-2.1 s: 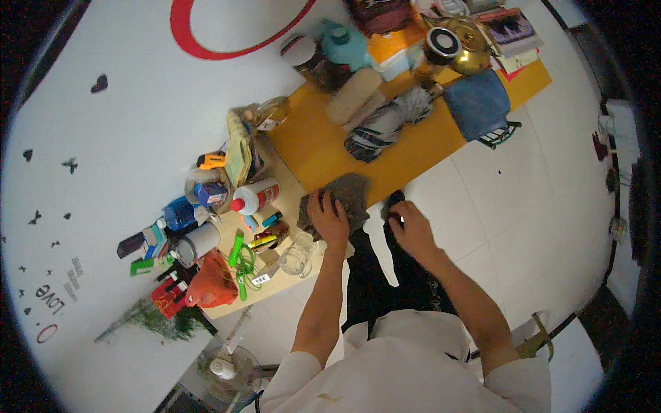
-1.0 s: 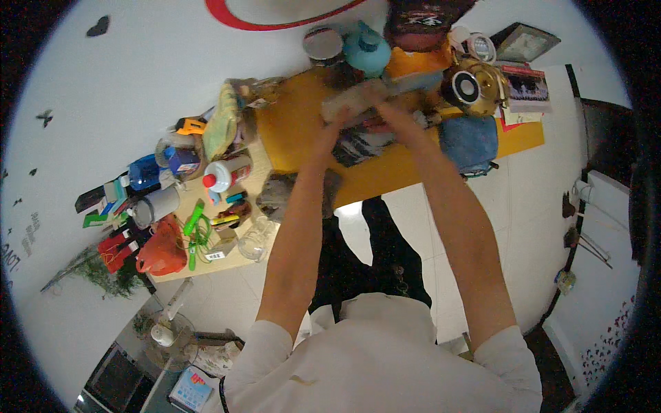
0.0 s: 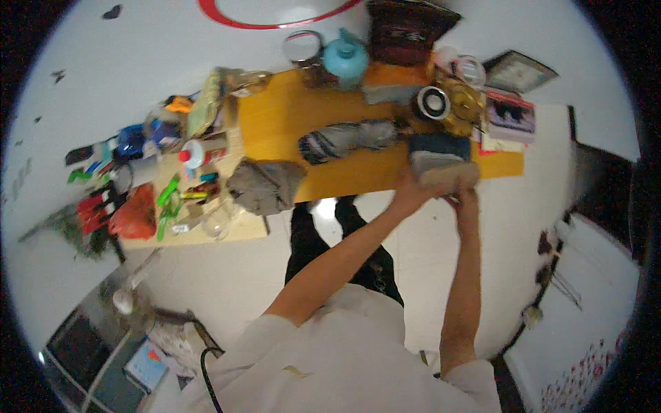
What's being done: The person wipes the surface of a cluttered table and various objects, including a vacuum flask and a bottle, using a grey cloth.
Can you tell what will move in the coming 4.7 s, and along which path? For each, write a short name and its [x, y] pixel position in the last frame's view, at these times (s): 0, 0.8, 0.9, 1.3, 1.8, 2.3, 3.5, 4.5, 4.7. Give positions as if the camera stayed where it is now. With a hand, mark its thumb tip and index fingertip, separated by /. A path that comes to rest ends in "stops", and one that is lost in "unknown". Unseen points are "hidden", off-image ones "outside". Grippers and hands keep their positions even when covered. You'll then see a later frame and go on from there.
grey cloth: [265, 185] [265, 185] [265, 185] [265, 185] [265, 185] [265, 185] [264, 185] [299, 235] [337, 246]
beige case stacked on a white box: [445, 172] [450, 153] stops
folded grey umbrella: [349, 139] [340, 141] [335, 149] [232, 248] [161, 215] [172, 213] stops
steel vacuum flask with grey lid: [308, 57] [308, 57] [308, 57] [308, 57] [308, 57] [308, 57] [231, 113] [246, 225] [280, 279]
left hand: [442, 187]/[418, 159] [345, 142]/[343, 123] [345, 145]/[343, 128] [268, 249]/[243, 234] [179, 232]/[162, 228] [169, 233]/[153, 228] [258, 118]/[234, 103] [274, 268]/[269, 212] [305, 307]/[303, 263]
right hand: [460, 177]/[452, 174] [417, 201]/[416, 197] [404, 201]/[403, 197] [365, 201]/[365, 198] [332, 219]/[336, 214] [272, 200]/[272, 172] [267, 207]/[266, 179] [308, 264]/[319, 235] [360, 265]/[359, 247]

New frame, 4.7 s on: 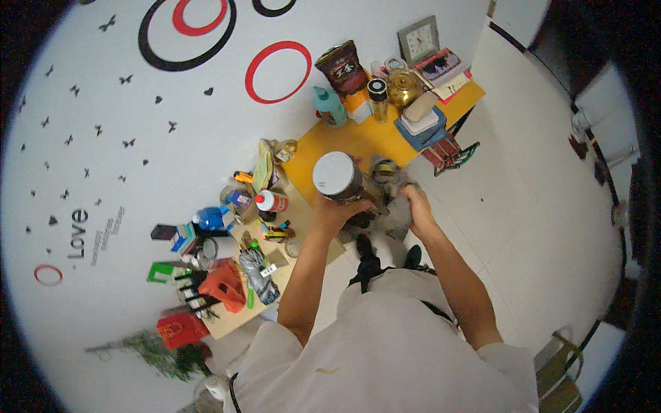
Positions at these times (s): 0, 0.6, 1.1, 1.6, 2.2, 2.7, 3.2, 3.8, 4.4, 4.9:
grey cloth: [387, 196] [440, 155] [424, 135] [412, 143] [422, 183] [379, 196] [396, 213] [399, 194] [391, 210] [413, 171]
steel vacuum flask with grey lid: [342, 181] [408, 187] [414, 172] [392, 155] [361, 181] [364, 174] [350, 173] [375, 171] [338, 166] [392, 179]
left hand: [372, 203]/[349, 161] [421, 196]/[415, 163] [424, 199]/[411, 155] [420, 178]/[396, 146] [339, 167]/[343, 154] [340, 158]/[366, 146] [324, 164]/[339, 151] [367, 167]/[365, 152] [309, 161]/[335, 144] [355, 154]/[372, 143]
right hand: [405, 187]/[399, 182] [442, 157]/[450, 131] [438, 128]/[432, 117] [422, 153]/[423, 143] [427, 181]/[423, 176] [408, 206]/[396, 161] [399, 219]/[388, 177] [399, 199]/[393, 155] [388, 207]/[385, 173] [409, 182]/[410, 134]

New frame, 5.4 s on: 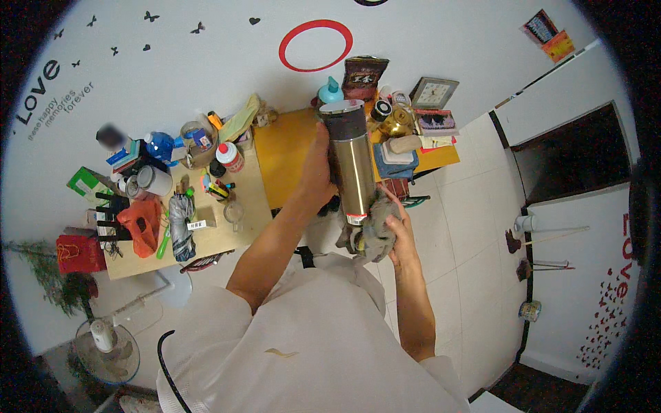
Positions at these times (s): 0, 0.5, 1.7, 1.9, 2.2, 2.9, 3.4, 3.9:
grey cloth: [372, 229] [379, 220] [353, 217] [360, 218] [369, 206] [359, 195] [374, 219] [376, 191]
steel vacuum flask with grey lid: [351, 161] [367, 150] [340, 145] [340, 141] [349, 140] [339, 139] [335, 149] [352, 151]
left hand: [322, 123]/[350, 124] [370, 144]/[360, 135] [318, 143]/[343, 139] [311, 139]/[335, 136] [324, 143]/[349, 139] [323, 150]/[338, 143] [295, 130]/[334, 124] [344, 155]/[362, 153]
right hand: [386, 217]/[381, 191] [385, 212]/[389, 184] [359, 216]/[373, 187] [363, 217]/[380, 186] [361, 219]/[383, 190] [365, 197]/[381, 172] [389, 212]/[391, 194] [371, 185]/[389, 158]

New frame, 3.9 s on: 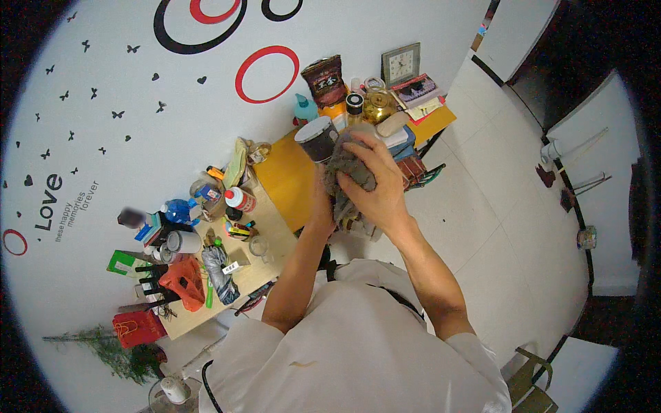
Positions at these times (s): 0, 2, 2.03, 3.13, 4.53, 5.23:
grey cloth: [351, 184] [366, 217] [365, 217] [280, 143] [289, 146] [301, 135]
steel vacuum flask with grey lid: [325, 155] [293, 183] [289, 185] [256, 209] stops
teal bottle: [305, 109] [305, 109] [305, 109] [305, 109] [342, 131] [343, 123]
left hand: [318, 162]/[338, 153] [297, 178]/[284, 175] [298, 183]/[282, 180] [281, 230]/[265, 231] [304, 159]/[305, 159] [294, 126]/[301, 123]
right hand: [345, 180]/[350, 149] [383, 202]/[378, 197] [385, 202]/[380, 197] [292, 162]/[294, 148] [348, 130]/[358, 125] [344, 135]/[353, 128]

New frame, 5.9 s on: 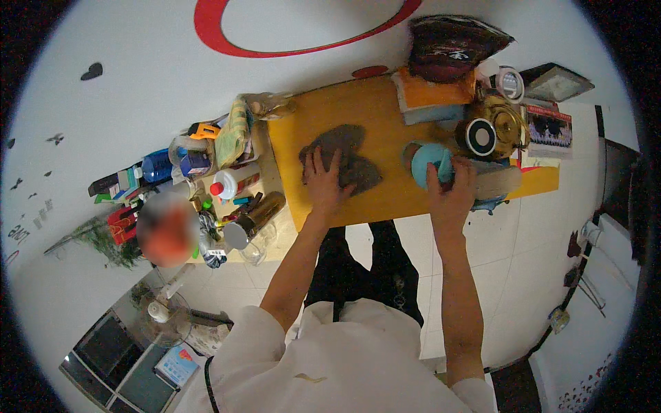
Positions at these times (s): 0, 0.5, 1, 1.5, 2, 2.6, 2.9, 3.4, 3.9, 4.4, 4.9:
grey cloth: [340, 158] [340, 107] [361, 177] [353, 154] [364, 180] [347, 246] [348, 291] [380, 322] [377, 307] [344, 256] [334, 256]
left hand: [345, 182]/[337, 152] [348, 123]/[340, 92] [372, 201]/[380, 177] [352, 168]/[341, 141] [374, 196]/[378, 174] [330, 224]/[353, 214] [326, 242]/[366, 231] [368, 266]/[401, 278] [372, 273]/[395, 270] [335, 233]/[351, 227] [316, 228]/[345, 229]
right hand: [430, 167]/[452, 160] [433, 165]/[453, 157] [433, 163]/[452, 157] [434, 159]/[453, 150] [432, 157]/[454, 149] [424, 233]/[426, 221] [366, 276]/[392, 252] [461, 309]/[460, 304] [471, 367]/[465, 358] [500, 310]/[502, 309] [437, 279]/[449, 269]

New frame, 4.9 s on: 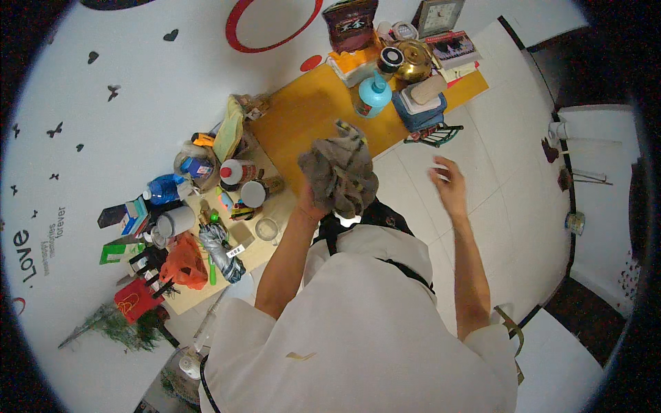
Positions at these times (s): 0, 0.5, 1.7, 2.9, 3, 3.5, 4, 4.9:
grey cloth: [340, 171] [333, 156] [302, 144] [306, 146] [313, 135] [421, 184] [422, 235] [365, 165]
teal bottle: [373, 96] [373, 96] [375, 110] [306, 209] [307, 200] [380, 182] [272, 274] [247, 260]
left hand: [317, 164]/[340, 159] [330, 170]/[322, 150] [356, 194]/[347, 181] [329, 224]/[287, 210] [328, 217]/[285, 202] [387, 214]/[355, 178] [292, 271]/[271, 278] [269, 259]/[251, 264]
right hand: [430, 172]/[435, 161] [409, 133]/[409, 134] [380, 106]/[396, 94] [315, 146]/[313, 126] [324, 136]/[323, 124] [428, 198]/[432, 171] [433, 228]/[424, 213] [373, 178]/[377, 148]

